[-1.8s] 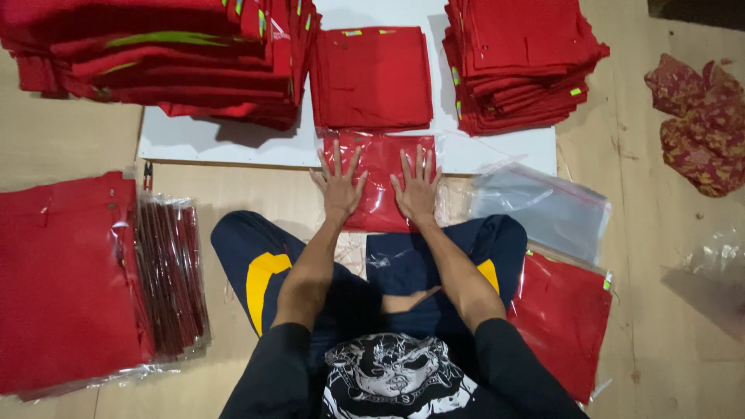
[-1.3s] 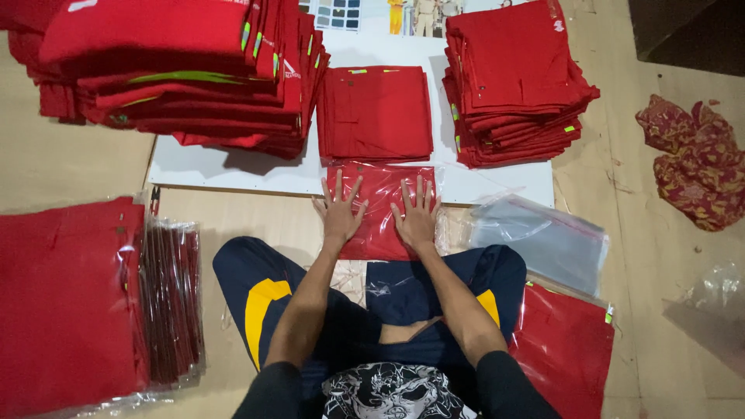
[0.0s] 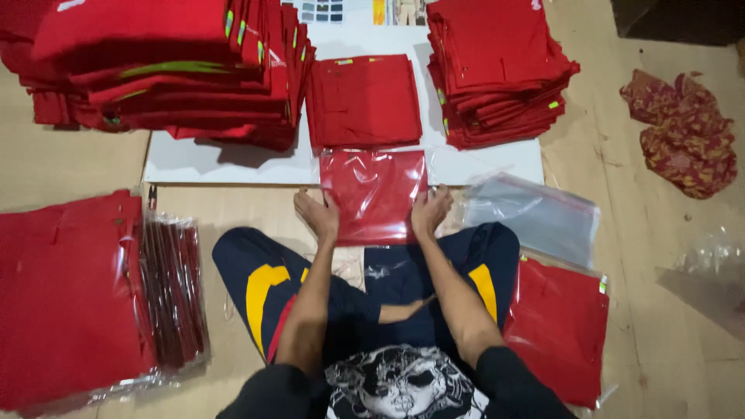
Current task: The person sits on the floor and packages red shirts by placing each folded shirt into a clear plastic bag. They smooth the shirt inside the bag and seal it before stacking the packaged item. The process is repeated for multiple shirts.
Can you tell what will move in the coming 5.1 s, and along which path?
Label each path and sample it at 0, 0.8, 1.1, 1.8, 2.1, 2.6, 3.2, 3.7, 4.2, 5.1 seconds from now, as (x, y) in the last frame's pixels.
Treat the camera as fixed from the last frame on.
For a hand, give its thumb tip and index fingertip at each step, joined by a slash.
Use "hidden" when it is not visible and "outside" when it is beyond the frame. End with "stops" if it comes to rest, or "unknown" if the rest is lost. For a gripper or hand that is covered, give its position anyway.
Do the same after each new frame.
red folded garment in clear plastic bag: (374, 196) (517, 213) (599, 289) (564, 317) (568, 321) (570, 327) (565, 334) stops
left hand: (331, 190)/(307, 183) (495, 170)/(495, 144) (610, 250)/(631, 223) (530, 312)/(561, 291) (575, 300)/(586, 279) (581, 317)/(593, 291) (573, 324)/(598, 304) (565, 321)/(587, 301) (578, 356)/(577, 315) (574, 345)/(574, 310)
right hand: (425, 189)/(441, 178) (545, 241)/(583, 235) (593, 315)/(616, 329) (600, 299)/(622, 292) (602, 303)/(629, 298) (599, 310)/(623, 303) (587, 321)/(611, 312) (584, 320)/(608, 310) (600, 328)/(619, 313) (590, 322)/(614, 306)

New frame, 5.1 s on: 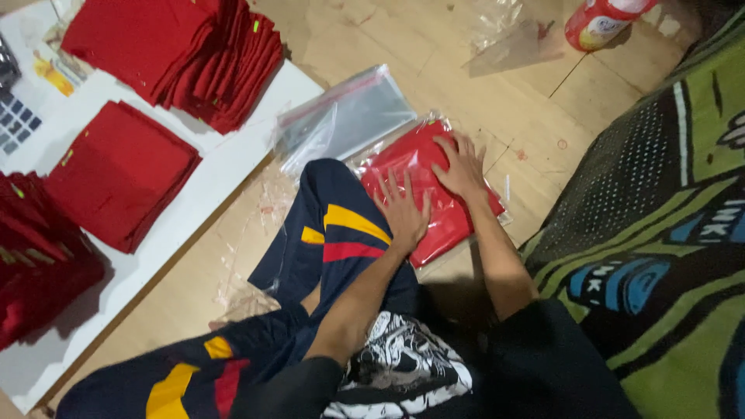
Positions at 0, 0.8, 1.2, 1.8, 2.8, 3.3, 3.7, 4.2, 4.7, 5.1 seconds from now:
clear plastic bag: hidden hidden hidden (333, 124) (319, 127) (262, 157) (214, 189) (184, 232) (203, 255) (201, 259)
left hand: (429, 196)/(407, 172) (421, 189)/(398, 164) (416, 183)/(394, 163) (302, 178)/(285, 183) (288, 173)/(284, 177) (233, 197)/(232, 197) (165, 224)/(156, 214) (135, 235)/(129, 230) (162, 245)/(157, 239) (156, 246)/(150, 240)
right hand: (428, 167)/(432, 139) (412, 164)/(415, 139) (407, 167)/(415, 139) (305, 163)/(306, 163) (301, 163)/(306, 168) (305, 166)/(308, 160) (284, 183)/(276, 168) (218, 232)/(210, 210) (204, 228)/(201, 220) (323, 136)/(329, 125)

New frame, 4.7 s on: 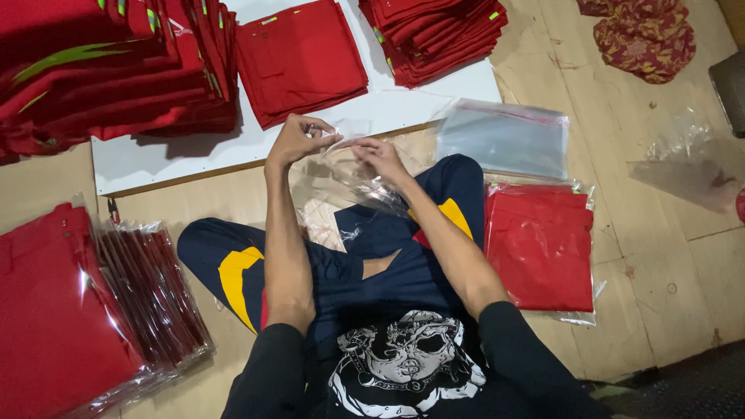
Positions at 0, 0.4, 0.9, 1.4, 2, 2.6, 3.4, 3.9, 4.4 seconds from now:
clear plastic bag: (347, 169) (346, 171) (350, 176) (344, 104) (361, 128) (327, 111) (338, 170) (338, 164) (334, 147)
left hand: (337, 141)/(335, 133) (323, 137)/(322, 129) (348, 127)/(346, 118) (281, 117)/(263, 111) (306, 149)/(304, 157) (272, 140)/(260, 143) (273, 153)/(269, 144) (348, 214)/(334, 171) (271, 182)/(262, 172)
right hand: (357, 148)/(355, 139) (480, 138)/(493, 133) (371, 138)/(383, 111) (422, 104)/(429, 101) (411, 121)/(415, 119) (390, 113)/(390, 112) (363, 189)/(356, 192) (357, 178)/(350, 180) (387, 163)/(368, 163)

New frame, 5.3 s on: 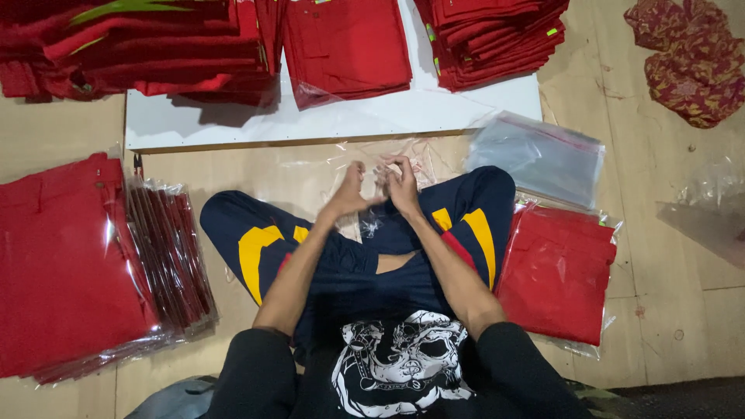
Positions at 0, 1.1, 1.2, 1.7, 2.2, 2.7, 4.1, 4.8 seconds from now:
clear plastic bag: (361, 151) (370, 156) (370, 155) (357, 137) (364, 139) (371, 152) (390, 161) (387, 158)
left hand: (381, 193)/(364, 168) (356, 154)/(359, 155) (348, 152)/(351, 154) (379, 167)/(380, 162) (403, 182)/(400, 187) (406, 188)/(398, 187) (322, 157)/(311, 135) (312, 155)/(305, 150)
right hand: (387, 169)/(387, 163) (397, 171)/(409, 159) (397, 171)/(408, 155) (393, 172)/(396, 168) (377, 153)/(381, 144) (368, 152)/(356, 144) (368, 144)/(353, 146) (361, 158)/(341, 158)

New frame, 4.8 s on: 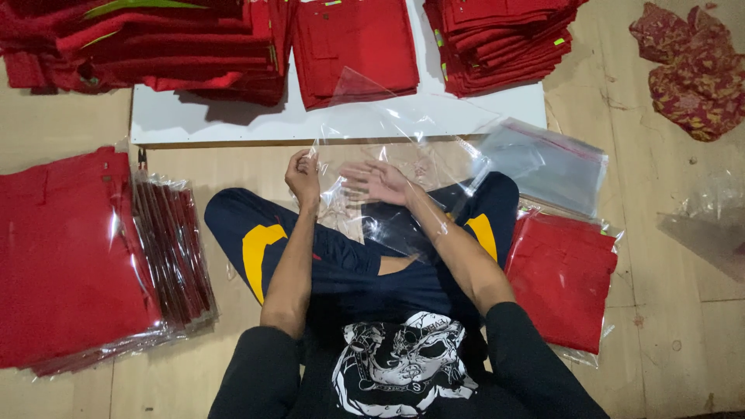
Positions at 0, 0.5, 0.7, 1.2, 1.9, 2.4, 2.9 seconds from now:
clear plastic bag: (390, 161) (389, 166) (387, 166) (387, 170) (385, 167) (388, 166) (361, 149)
left hand: (315, 155)/(308, 150) (309, 154)/(310, 154) (310, 153)/(311, 156) (316, 154)/(314, 156) (311, 155)/(313, 157) (314, 154)/(316, 155) (283, 152)/(281, 154)
right hand: (365, 160)/(344, 159) (359, 164)/(342, 168) (356, 170)/(360, 139) (358, 193)/(364, 131) (359, 169)/(354, 126) (362, 168)/(353, 125) (358, 167)/(354, 141)

